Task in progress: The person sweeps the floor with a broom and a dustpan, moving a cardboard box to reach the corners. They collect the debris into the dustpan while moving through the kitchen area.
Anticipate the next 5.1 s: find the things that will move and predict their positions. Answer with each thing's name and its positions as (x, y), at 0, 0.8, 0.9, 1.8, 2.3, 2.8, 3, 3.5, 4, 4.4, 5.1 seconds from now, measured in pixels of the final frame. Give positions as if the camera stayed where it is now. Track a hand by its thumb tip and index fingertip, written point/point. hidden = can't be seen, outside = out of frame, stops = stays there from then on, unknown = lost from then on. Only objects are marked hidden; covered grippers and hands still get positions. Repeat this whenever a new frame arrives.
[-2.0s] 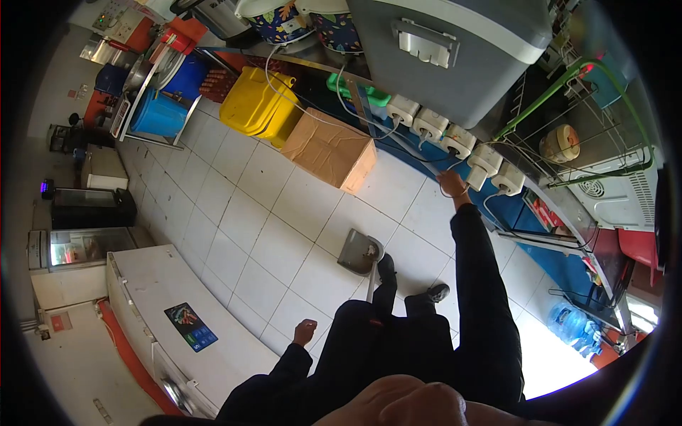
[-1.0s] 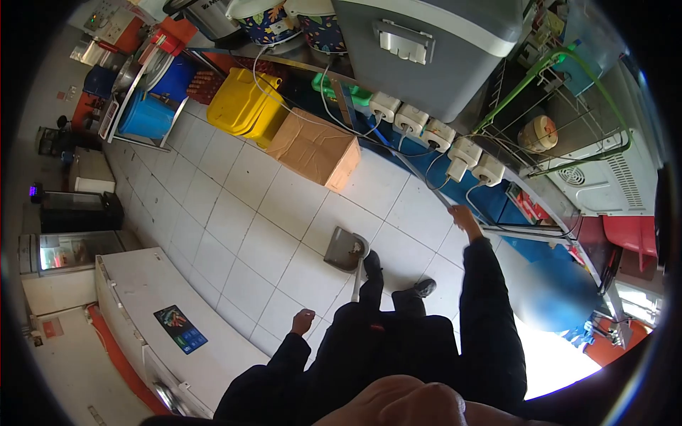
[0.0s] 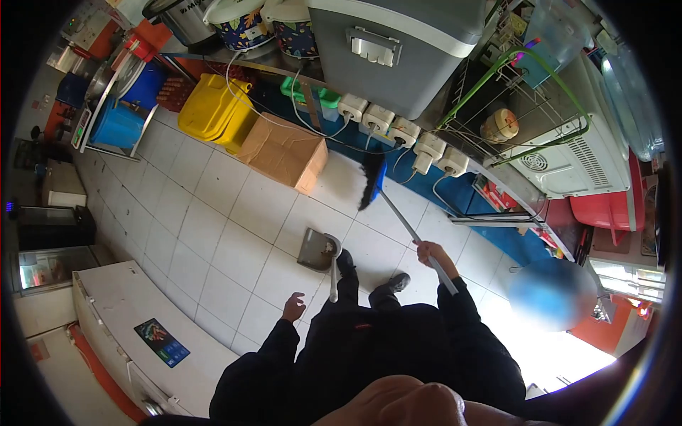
blue broom with grey handle: (397, 215) (426, 249) (432, 264) (463, 276) (381, 261) (389, 234) (419, 282) (433, 354) (353, 275) (414, 347) (443, 278)
grey long-handled dustpan: (322, 251) (322, 251) (323, 253) (313, 259) (306, 242) (298, 226) (295, 224) (293, 233) (292, 257) (298, 252) (342, 205)
left hand: (305, 305)/(303, 295) (343, 295)/(340, 277) (347, 294)/(344, 278) (333, 290)/(333, 285) (304, 272)/(308, 268) (284, 275)/(286, 272) (287, 268)/(288, 266) (293, 282)/(291, 279) (295, 311)/(296, 308) (300, 292)/(301, 290) (357, 220)/(360, 218)
right hand: (419, 242)/(415, 242) (433, 275)/(431, 277) (437, 292)/(436, 294) (461, 298)/(455, 294) (388, 302)/(386, 298) (392, 269)/(390, 264) (419, 322)/(416, 321) (412, 384)/(411, 386) (351, 307)/(352, 308) (403, 381)/(403, 384) (435, 325)/(431, 327)

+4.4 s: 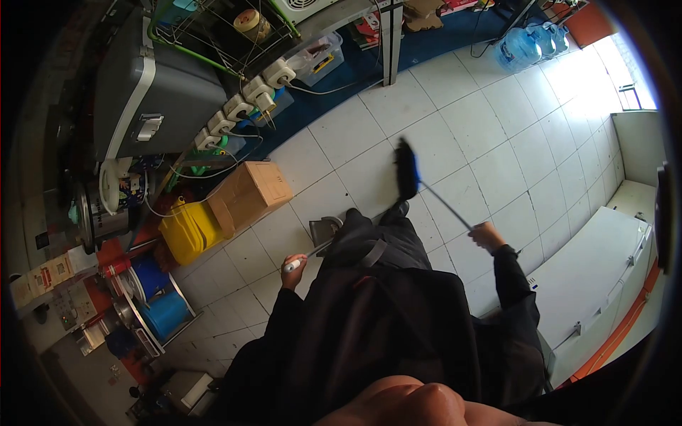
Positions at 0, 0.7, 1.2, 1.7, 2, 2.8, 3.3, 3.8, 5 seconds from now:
blue broom with grey handle: (440, 199) (361, 133) (426, 103) (499, 95) (445, 73) (506, 68) (492, 49) (543, 51) (569, 58)
grey long-handled dustpan: (324, 234) (297, 158) (324, 134) (370, 112) (391, 91) (396, 62) (446, 53) (484, 55) (512, 20)
left hand: (305, 260)/(304, 258) (282, 180)/(282, 177) (312, 151)/(311, 147) (354, 121)/(354, 119) (374, 99)/(374, 97) (387, 67)/(387, 65) (440, 49)/(437, 48) (473, 39)/(471, 39) (519, 24)/(516, 23)
right hand: (469, 235)/(470, 238) (400, 168)/(402, 173) (454, 137)/(450, 136) (510, 127)/(511, 132) (456, 102)/(452, 102) (529, 104)/(527, 107) (509, 72)/(508, 74) (549, 72)/(549, 76) (572, 73)/(571, 74)

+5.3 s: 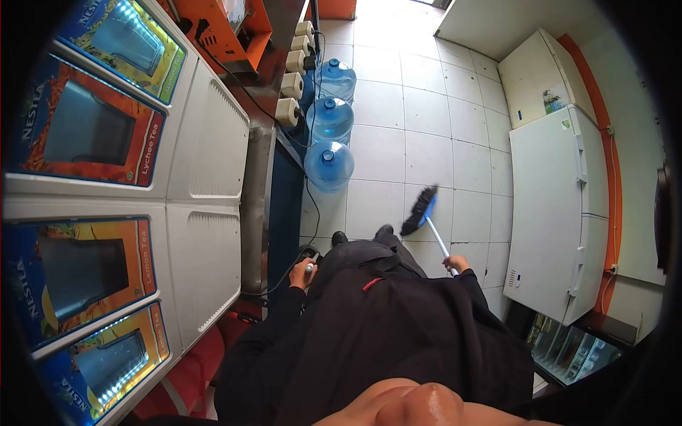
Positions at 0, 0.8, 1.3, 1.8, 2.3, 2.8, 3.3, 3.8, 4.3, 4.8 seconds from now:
blue broom with grey handle: (436, 233) (407, 92) (473, 123) (456, 47) outside outside outside outside outside outside
grey long-handled dustpan: (309, 257) (351, 186) (365, 144) hidden hidden hidden hidden hidden hidden hidden
white paper cup: hidden hidden hidden hidden hidden hidden outside outside outside (434, 98)
left hand: (317, 266)/(314, 262) (363, 198)/(356, 196) (395, 144)/(392, 144) (355, 71)/(350, 69) outside outside stops
right hand: (443, 258)/(444, 262) (422, 110)/(423, 113) (495, 143)/(498, 145) (471, 63)/(473, 65) outside outside outside outside outside outside

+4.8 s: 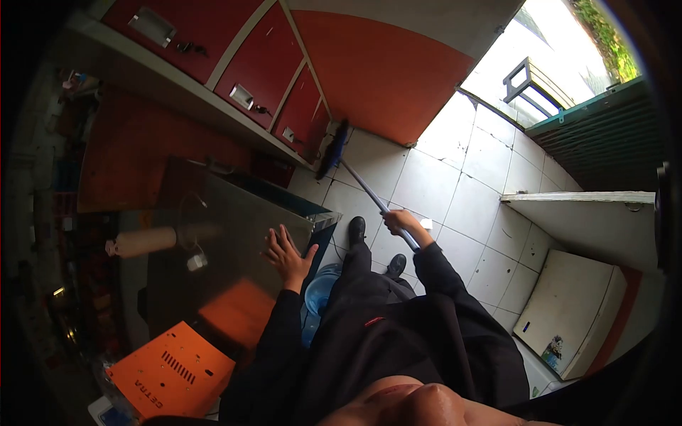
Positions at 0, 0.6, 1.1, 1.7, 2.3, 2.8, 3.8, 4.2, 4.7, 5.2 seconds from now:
blue broom with grey handle: (363, 186) (428, 233) (476, 279) (499, 192) (509, 327) (561, 269) (528, 352) (586, 300) (561, 328) (495, 399)
left hand: (316, 246)/(282, 228) (312, 240)/(287, 223) (384, 226)/(387, 216) (440, 245)/(440, 234) (467, 212)/(461, 203) (534, 173)/(532, 167) (533, 248)/(530, 246) (553, 233)/(552, 228) (590, 281)/(589, 279) (575, 300)/(574, 297)
right hand: (385, 213)/(383, 215) (435, 274)/(433, 274) (455, 311)/(454, 314) (495, 214)/(493, 216) (500, 341)/(500, 345) (550, 304)/(549, 307) (522, 355)/(520, 357) (578, 316)/(576, 313) (553, 336)/(552, 335) (493, 396)/(493, 396)

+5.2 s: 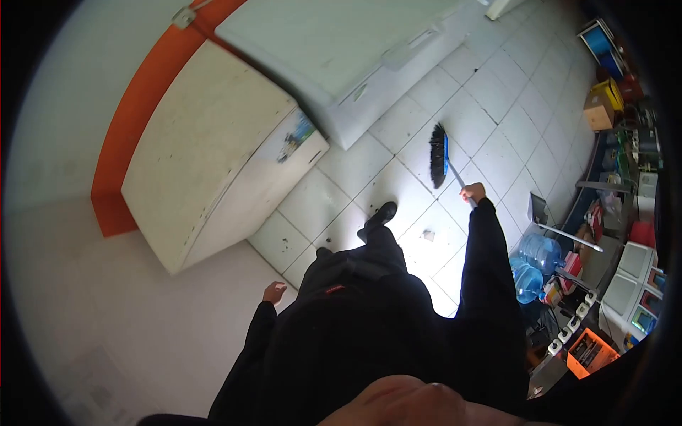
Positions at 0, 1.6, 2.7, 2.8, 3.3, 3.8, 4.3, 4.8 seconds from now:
blue broom with grey handle: (454, 171) (438, 111) (529, 118) (534, 119) (496, 209) (454, 257) (532, 202) (525, 208)
left hand: (285, 285)/(282, 284) (461, 28)/(461, 14) (467, 34)/(460, 18) (467, 32)/(464, 18) (491, 67)/(491, 66) (464, 104)/(462, 101) (483, 121)/(481, 119) (477, 103)/(473, 101)
right hand: (461, 192)/(461, 194) (457, 138)/(456, 141) (530, 136)/(529, 138) (534, 139)/(533, 142) (473, 229)/(467, 232) (450, 250)/(450, 250) (518, 198)/(519, 198) (503, 224)/(499, 228)

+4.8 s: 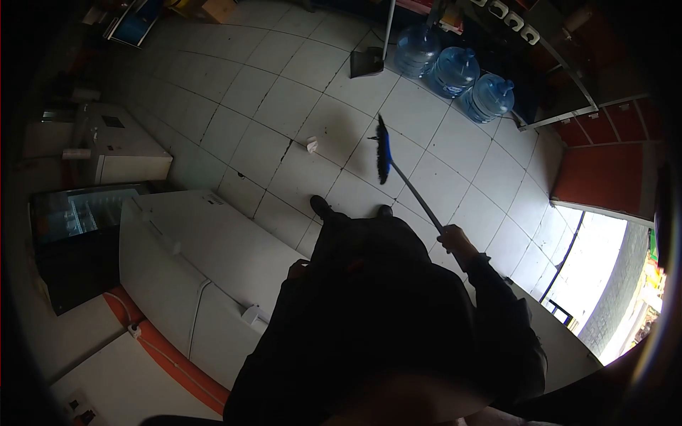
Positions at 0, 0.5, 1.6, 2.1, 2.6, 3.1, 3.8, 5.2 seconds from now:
blue broom with grey handle: (411, 189) (391, 213) (452, 112) (367, 69) (312, 78) (246, 173) (249, 143) (189, 117)
left hand: (311, 265)/(308, 263) (259, 237)/(258, 235) (285, 163)/(283, 162) (312, 190)/(309, 193) (309, 210)/(308, 211) (285, 251)/(285, 254) (285, 270)/(286, 273) (237, 230)/(240, 232)
right hand: (439, 239)/(443, 238) (390, 237)/(394, 235) (446, 135)/(450, 137) (373, 92)/(373, 91) (350, 89)/(354, 89) (278, 153)/(282, 152) (273, 128)/(275, 125) (202, 110)/(204, 109)

